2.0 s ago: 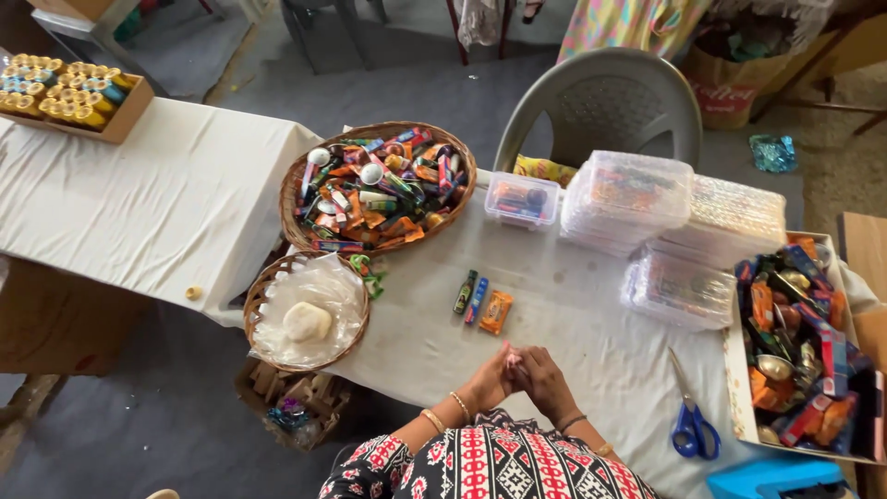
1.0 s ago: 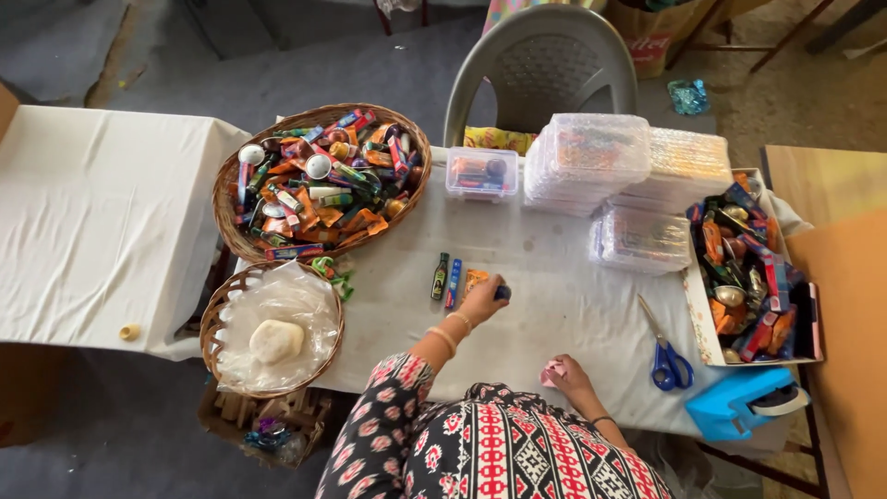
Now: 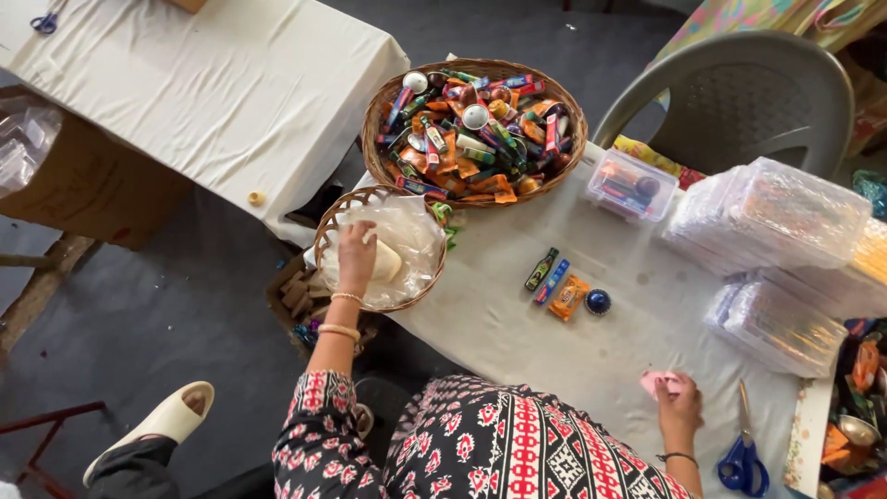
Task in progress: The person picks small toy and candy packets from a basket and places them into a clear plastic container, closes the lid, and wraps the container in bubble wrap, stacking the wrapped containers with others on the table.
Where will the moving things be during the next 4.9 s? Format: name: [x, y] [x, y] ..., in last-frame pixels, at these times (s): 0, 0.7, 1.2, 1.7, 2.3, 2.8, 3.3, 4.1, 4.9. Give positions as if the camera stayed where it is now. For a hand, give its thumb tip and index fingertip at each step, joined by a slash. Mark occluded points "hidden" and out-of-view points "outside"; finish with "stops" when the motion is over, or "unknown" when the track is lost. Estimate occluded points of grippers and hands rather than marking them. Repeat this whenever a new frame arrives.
pink cloth: [658, 384] [677, 381] stops
small clear plastic bag: hidden hidden hidden [404, 244] [520, 276] [602, 305] [618, 303] [602, 322] [579, 339]
white stone weight: [384, 261] [379, 255] [379, 254] [364, 253] [380, 262] stops
left hand: [376, 235]/[373, 225] [407, 254]/[404, 251] [401, 265]/[373, 231] [387, 262]/[348, 239] [454, 267]/[442, 253] [579, 309]/[576, 292] [580, 327]/[579, 296] [561, 333]/[564, 332] [540, 330]/[540, 327]
right hand: [655, 380]/[672, 373] [625, 362]/[634, 352] [449, 273]/[444, 260] [424, 244]/[428, 239] [554, 280]/[562, 273] [632, 337]/[635, 331] [629, 350]/[644, 331] [606, 367]/[609, 358] [607, 344]/[623, 333]

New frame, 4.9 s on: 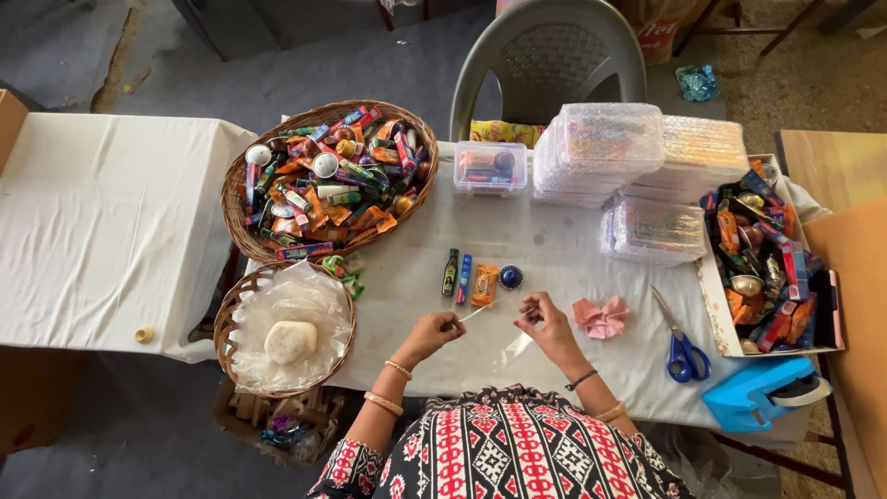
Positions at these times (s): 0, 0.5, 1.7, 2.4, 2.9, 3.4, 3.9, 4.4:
small dark green toy bottle: [450, 272] [450, 272] [450, 272] [450, 272] [458, 289] [545, 286] [512, 297] [463, 305]
small blue toy toothpaste box: [463, 279] [463, 279] [463, 279] [463, 279] [468, 291] [532, 304] stops
small orange packet: [484, 284] [484, 284] [484, 284] [484, 284] [473, 304] [512, 309] stops
round dark blue toy pot: [510, 277] [510, 277] [510, 277] [500, 284] [508, 279] [565, 309] stops
small clear plastic bag: [495, 327] [492, 333] [489, 320] [463, 331] [448, 334] [490, 293] [490, 282] [475, 287]
left hand: [460, 335]/[460, 332] [465, 320]/[465, 320] [471, 340]/[446, 294] [446, 357]/[448, 303] [436, 362]/[435, 309] [471, 321]/[487, 267] [477, 322]/[487, 263] [458, 319]/[447, 275]
right hand: [516, 321]/[526, 304] [513, 327]/[507, 320] [510, 324]/[500, 309] [491, 288]/[488, 279] [459, 303]/[455, 275] [553, 291]/[555, 280] [515, 300]/[512, 291] [484, 303]/[482, 296]

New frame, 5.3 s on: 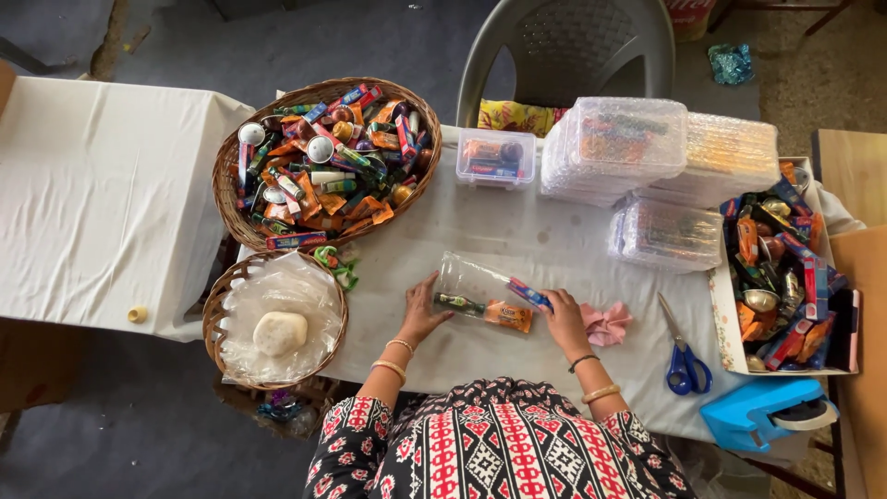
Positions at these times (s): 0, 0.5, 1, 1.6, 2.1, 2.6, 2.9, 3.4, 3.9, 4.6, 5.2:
small blue toy toothpaste box: [528, 294] [498, 297] [516, 298] [460, 291] stops
small orange packet: [509, 316] [509, 316] [509, 316] [507, 321] [506, 324] [513, 294] [491, 284] [461, 273] stops
round dark blue toy pot: [563, 312] [563, 312] [563, 312] [563, 312] [563, 312] [563, 312] [563, 312] [563, 312] [566, 322] [493, 282] [478, 278]
right hand: [538, 307]/[538, 293] [513, 305]/[510, 290] [529, 308]/[526, 294] [491, 298]/[481, 284] [512, 338]/[517, 320] [521, 296]/[519, 287] [502, 286]/[508, 275] [508, 271]/[497, 268] [559, 331]/[564, 305] [502, 289]/[507, 272] [497, 280]/[492, 275]

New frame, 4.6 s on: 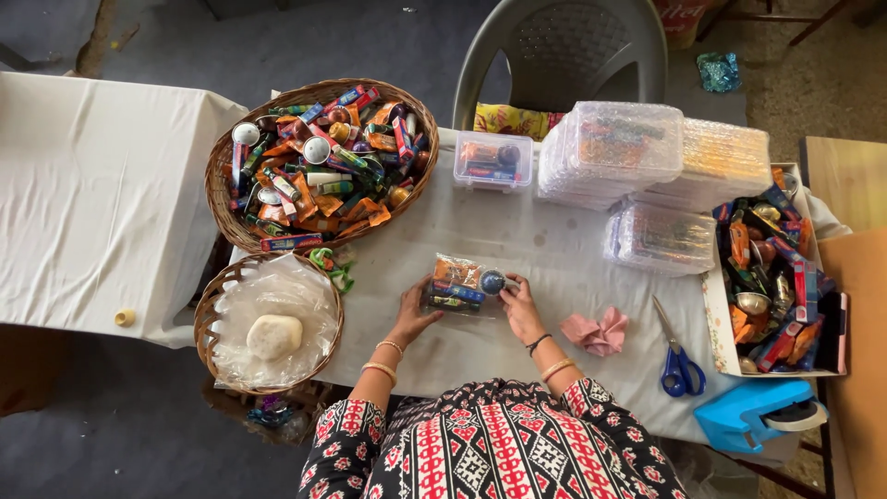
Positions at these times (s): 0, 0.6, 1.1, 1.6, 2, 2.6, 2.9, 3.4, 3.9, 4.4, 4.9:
small dark green toy bottle: [452, 302] [452, 302] [452, 302] [484, 287] [497, 293] stops
small blue toy toothpaste box: [457, 292] [457, 292] [457, 292] [492, 278] [502, 282] stops
small orange packet: [456, 272] [456, 272] [456, 272] [485, 257] [496, 262] stops
round dark blue toy pot: [492, 283] [476, 279] [474, 277] [507, 264] [519, 267] stops
pink cloth: [596, 331] [596, 331] [596, 331] [596, 331] [596, 331] [592, 329] [571, 336] [842, 453] outside outside [737, 389]
small clear plastic bag: [466, 287] [465, 286] [463, 284] [495, 270] [507, 275] stops
clear plastic container with hinged lid: hidden hidden hidden hidden hidden hidden outside outside outside outside [569, 327]
left hand: [443, 316]/[430, 274] [441, 316]/[430, 274] [442, 317]/[431, 276] [444, 317]/[434, 275] [445, 314]/[437, 272] [459, 389]/[464, 352] [464, 403]/[474, 366] [459, 364]/[471, 341] [503, 362]/[518, 342] [524, 345]/[524, 330] [535, 322]/[536, 293]
right hand: [501, 290]/[505, 274] [495, 281]/[490, 276] [495, 274]/[501, 271] [545, 255]/[541, 254] [576, 281]/[565, 287] [581, 356]/[602, 327] [585, 351]/[585, 324] outside/[883, 450] outside outside [600, 372]/[588, 341]

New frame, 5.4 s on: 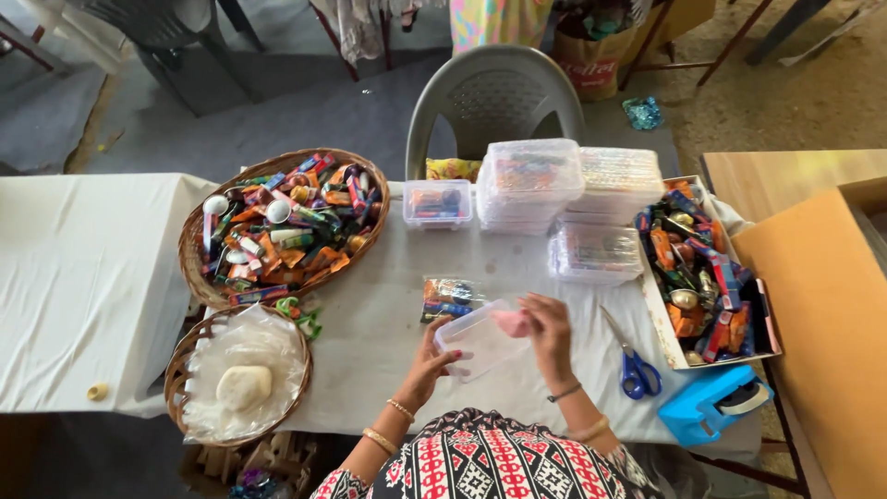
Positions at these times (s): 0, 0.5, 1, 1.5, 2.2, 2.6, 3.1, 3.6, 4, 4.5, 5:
pink cloth: [514, 322] [482, 314] [475, 330] [460, 345] [485, 358] [501, 393] [490, 376] [480, 361] [456, 389] [524, 338] [525, 359]
clear plastic container with hinged lid: [480, 341] [474, 351] [479, 365] [468, 328] [463, 385] [478, 392] [474, 383] [481, 383] [481, 379] [472, 360] [496, 349]
left hand: [461, 353]/[451, 318] [458, 363]/[454, 319] [458, 372]/[457, 332] [441, 345]/[434, 317] [435, 355]/[445, 352] [444, 352]/[451, 355] [439, 325]/[450, 330] [440, 322]/[451, 325] [444, 323]/[452, 328] [426, 313]/[439, 315] [469, 386]/[460, 357]
right hand: [525, 312]/[523, 299] [487, 322]/[489, 294] [477, 334]/[480, 329] [471, 359]/[456, 342] [479, 369]/[484, 363] [493, 402]/[485, 387] [457, 401]/[439, 386] [490, 369]/[473, 350] [465, 394]/[464, 394] [530, 341]/[513, 327] [531, 336]/[509, 351]

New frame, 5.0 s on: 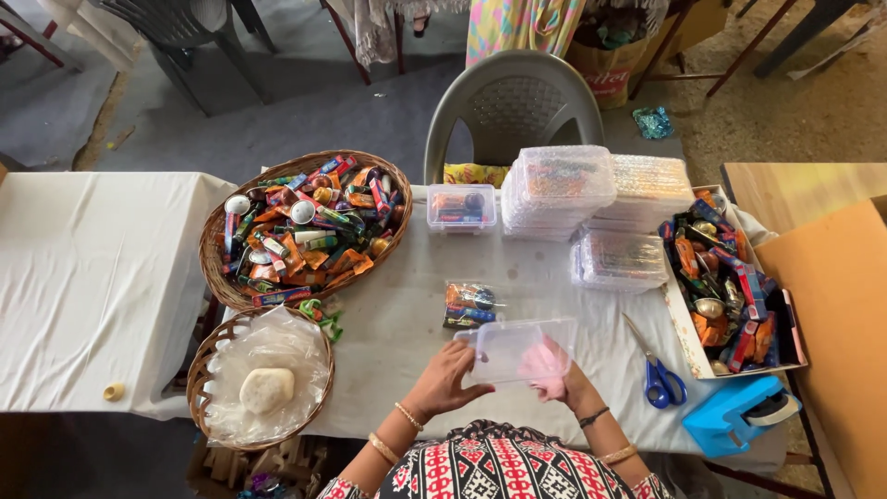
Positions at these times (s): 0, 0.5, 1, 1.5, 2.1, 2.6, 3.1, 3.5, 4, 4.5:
small dark green toy bottle: [463, 323] [463, 323] [463, 323] [463, 323] [463, 323] [463, 323] [459, 306] [473, 302] [552, 280] [540, 316]
small blue toy toothpaste box: [471, 315] [471, 315] [471, 315] [471, 315] [471, 315] [471, 315] [466, 301] [477, 300] [557, 284] [544, 318]
small orange packet: [460, 295] [460, 295] [460, 295] [460, 295] [460, 295] [460, 295] [459, 293] [464, 291] [554, 276] [525, 313]
round dark blue toy pot: [485, 298] [485, 298] [485, 298] [485, 298] [485, 298] [485, 298] [481, 298] [484, 296] [567, 292] [549, 326]
pink cloth: [542, 365] [470, 351] [531, 297] [514, 315] [575, 327] [592, 328] stops
small clear plastic bag: [473, 304] [473, 304] [473, 304] [473, 304] [473, 304] [473, 304] [469, 300] [477, 299] [558, 288] [541, 322]
clear plastic container with hinged lid: [516, 353] [479, 312] [490, 337] [497, 352] [421, 319] [430, 357] [428, 374] [437, 366] [456, 328] [468, 323]
left hand: [495, 391]/[485, 361] [459, 317]/[461, 311] [482, 339]/[482, 333] [489, 365]/[488, 352] [438, 346]/[426, 332] [452, 390]/[444, 363] [413, 414]/[431, 382] [434, 411]/[446, 397] [498, 357]/[493, 336] [446, 359]/[437, 335]
right hand: [551, 341]/[527, 356] [473, 370]/[475, 337] [533, 313]/[533, 297] [520, 332]/[515, 313] [580, 335]/[583, 315] [503, 304]/[516, 290] [495, 296]/[502, 295] [494, 301]/[495, 295] [582, 303]/[581, 303] [567, 333]/[564, 328]

